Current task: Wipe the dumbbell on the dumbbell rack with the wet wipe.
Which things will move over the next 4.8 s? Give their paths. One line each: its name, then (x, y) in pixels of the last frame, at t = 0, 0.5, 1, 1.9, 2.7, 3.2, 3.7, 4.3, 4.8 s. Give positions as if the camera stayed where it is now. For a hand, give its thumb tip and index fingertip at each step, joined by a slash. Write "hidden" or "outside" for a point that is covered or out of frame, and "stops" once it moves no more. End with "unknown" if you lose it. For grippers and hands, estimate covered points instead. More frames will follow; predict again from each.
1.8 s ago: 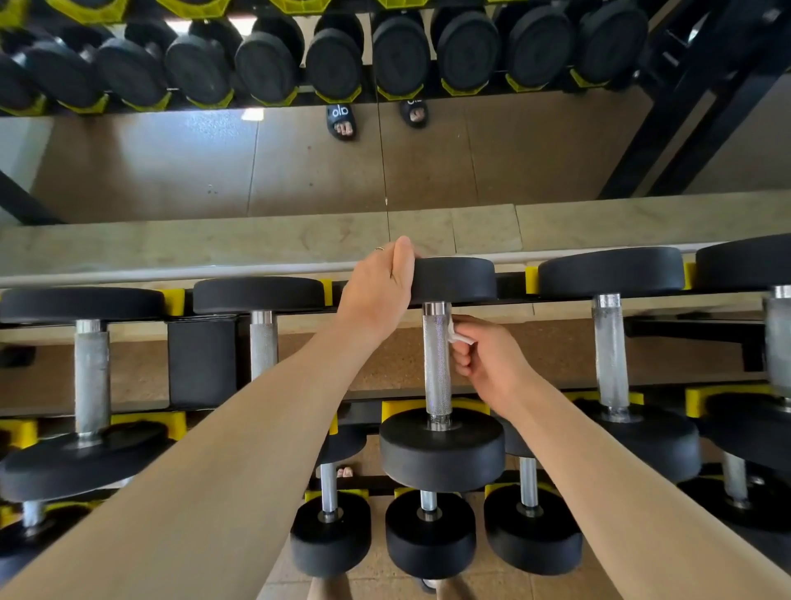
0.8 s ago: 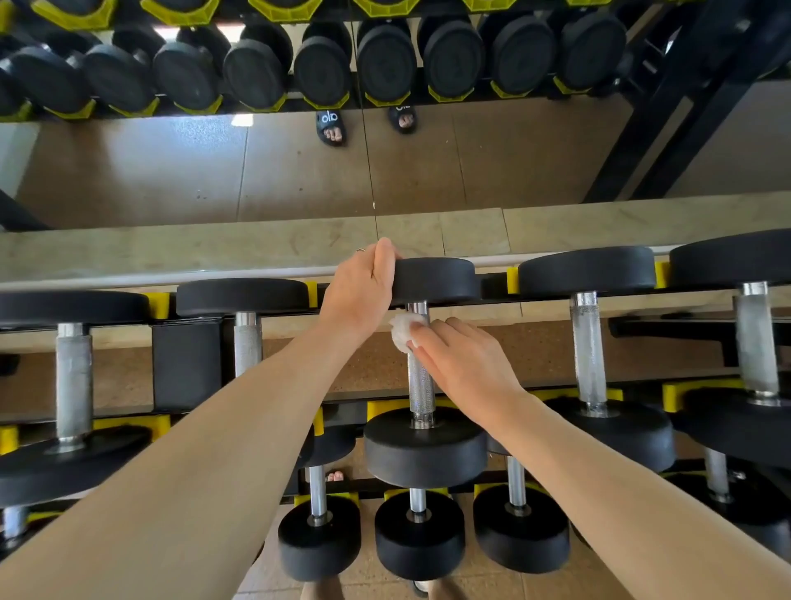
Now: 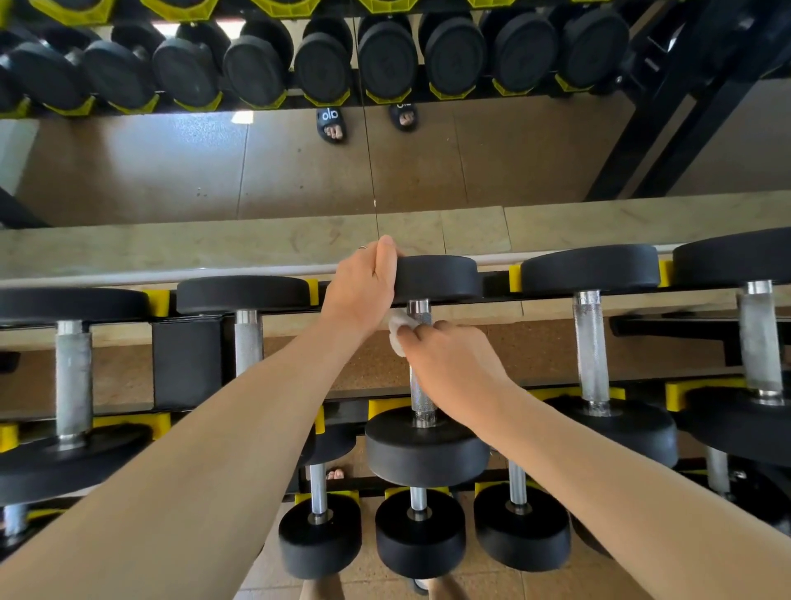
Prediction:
white wet wipe: (400, 330) (435, 352) (493, 345) (424, 410) (389, 421) (437, 415) (403, 422) (421, 407) (564, 326)
left hand: (387, 239)/(402, 269) (387, 238)/(404, 270) (387, 240)/(402, 270) (385, 240)/(397, 271) (386, 239)/(396, 272) (384, 239)/(398, 268) (385, 239)/(396, 269) (384, 242)/(386, 270) (632, 228)/(613, 259)
right hand: (419, 353)/(408, 327) (444, 343)/(432, 363) (494, 354)/(488, 348) (438, 405)/(419, 405) (386, 411)/(405, 431) (438, 403)/(444, 424) (410, 410)/(413, 421) (430, 391)/(425, 410) (594, 322)/(580, 312)

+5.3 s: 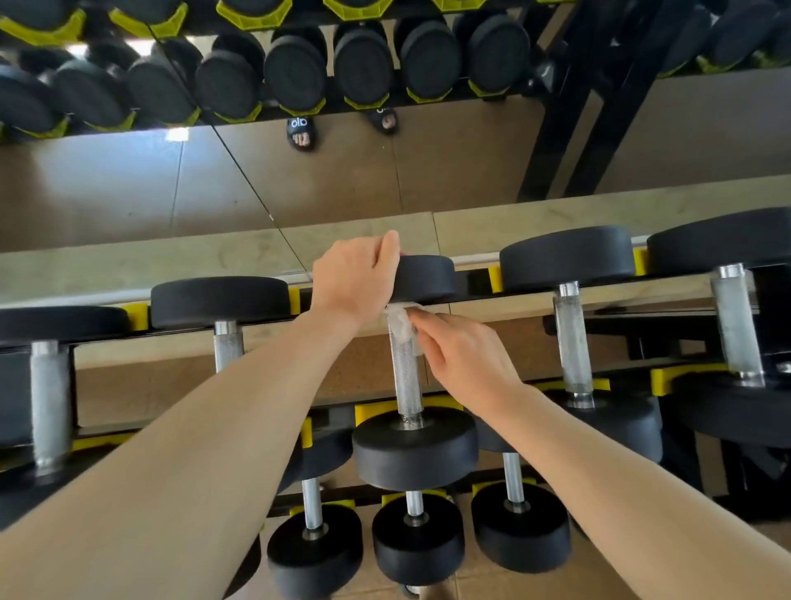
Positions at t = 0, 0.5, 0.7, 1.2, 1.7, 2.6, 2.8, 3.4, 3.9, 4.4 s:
white wet wipe: (402, 318) (422, 319) (412, 321) (422, 321) (398, 334) (417, 317) (398, 318) (406, 319) (414, 325) (392, 346)
right hand: (414, 333)/(406, 310) (422, 310)/(419, 324) (421, 312)/(409, 327) (431, 338)/(426, 314) (410, 334)/(398, 330) (430, 318)/(410, 322) (416, 315)/(395, 328) (411, 347)/(403, 309) (418, 313)/(413, 329) (402, 372)/(386, 338)

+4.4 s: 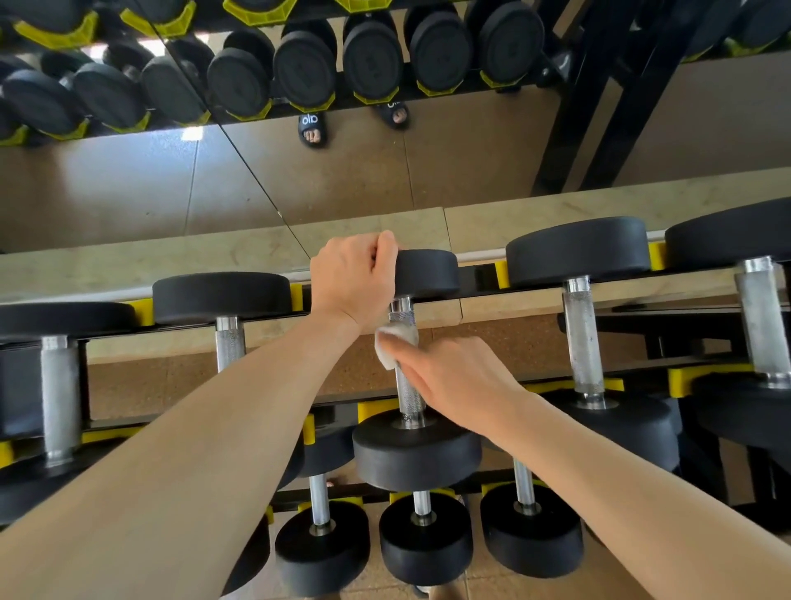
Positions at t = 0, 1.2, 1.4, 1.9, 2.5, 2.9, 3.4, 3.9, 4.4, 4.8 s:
white wet wipe: (392, 343) (431, 407) (430, 403) (436, 395) (391, 416) (444, 364) (428, 373) (448, 404) (405, 425) (525, 297)
left hand: (383, 232)/(388, 266) (382, 232)/(387, 268) (381, 233)/(386, 267) (382, 232)/(389, 265) (381, 233)/(387, 269) (380, 234)/(383, 272) (379, 232)/(386, 271) (378, 230)/(388, 266) (385, 229)/(390, 265) (512, 206)/(507, 233)
right hand: (403, 369)/(386, 334) (433, 411)/(457, 438) (430, 401)/(445, 429) (428, 409)/(426, 376) (393, 403)/(385, 411) (458, 357)/(447, 364) (437, 363)/(417, 365) (452, 398)/(440, 406) (407, 418)/(414, 416) (547, 321)/(530, 298)

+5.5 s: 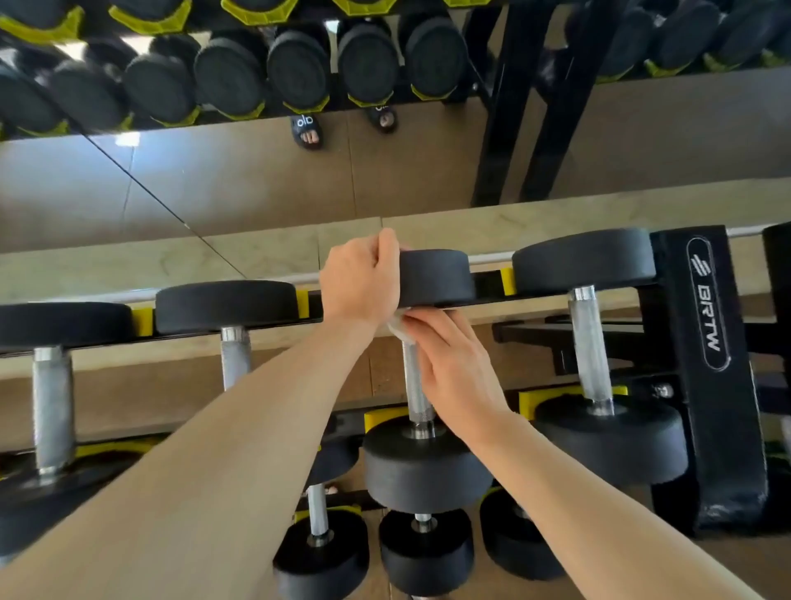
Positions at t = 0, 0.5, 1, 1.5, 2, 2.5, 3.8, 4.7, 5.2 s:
white wet wipe: (399, 325) (437, 342) (407, 335) (456, 345) (412, 340) (441, 413) (436, 412) (435, 414) (400, 432)
right hand: (414, 351)/(401, 320) (425, 325)/(412, 318) (422, 350)/(416, 330) (455, 341)/(449, 328) (413, 365)/(403, 350) (442, 389)/(430, 394) (439, 413)/(436, 416) (439, 416)/(437, 415) (415, 423)/(398, 425)

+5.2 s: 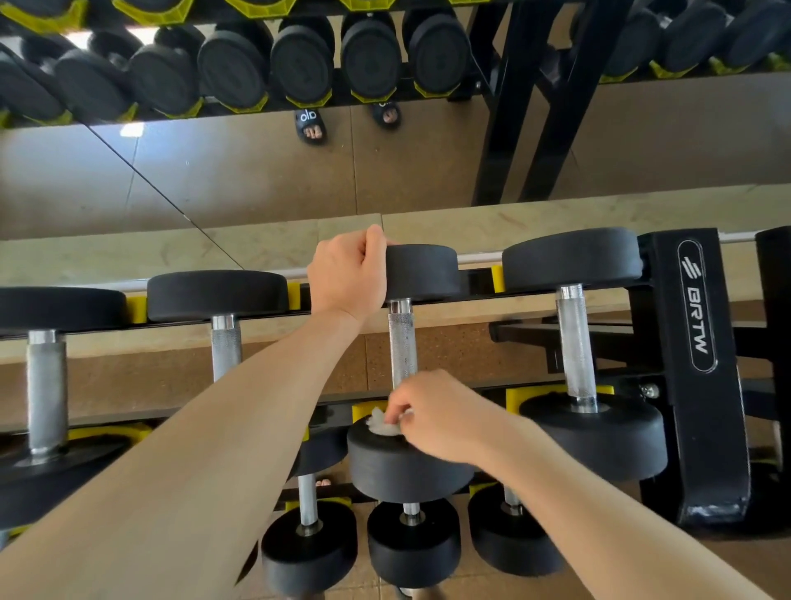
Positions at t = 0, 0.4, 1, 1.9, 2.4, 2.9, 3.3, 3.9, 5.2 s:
white wet wipe: (384, 423) (426, 411) (412, 323) (452, 345) (552, 311) (610, 308) (596, 298) (592, 307) (607, 380)
left hand: (368, 228)/(392, 260) (368, 225)/(381, 263) (368, 227)/(398, 263) (379, 226)/(383, 266) (590, 227)/(589, 237) (575, 215)/(567, 252) (580, 217)/(567, 243) stops
right hand: (399, 415)/(383, 416) (432, 410)/(424, 416) (417, 316)/(400, 308) (462, 350)/(449, 340) (584, 336)/(563, 312) (613, 313)/(604, 293) (614, 302)/(591, 294) (612, 323)/(589, 299) (614, 382)/(621, 394)

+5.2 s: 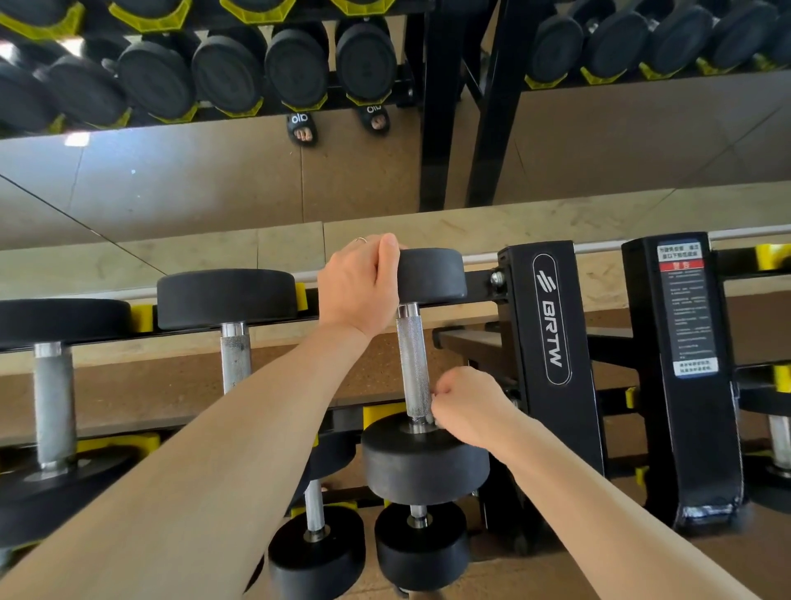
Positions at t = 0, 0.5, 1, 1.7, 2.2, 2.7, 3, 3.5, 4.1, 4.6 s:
white wet wipe: (434, 400) (396, 424) (432, 414) (454, 342) (401, 416) (389, 408) (382, 403) (426, 420) (433, 545) (410, 501)
left hand: (384, 236)/(402, 261) (383, 236)/(398, 264) (384, 235)/(398, 263) (380, 236)/(398, 264) (381, 236)/(400, 262) (383, 236)/(398, 264) (375, 238)/(377, 266) (385, 298)/(364, 256) (358, 513)/(369, 500) (396, 467)/(393, 433)
right hand: (443, 402)/(442, 414) (412, 416)/(392, 423) (444, 412)/(445, 421) (451, 356)/(441, 340) (403, 406)/(389, 409) (446, 409)/(444, 420) (398, 405)/(383, 409) (429, 421)/(429, 419) (451, 569)/(442, 545) (416, 507)/(415, 502)

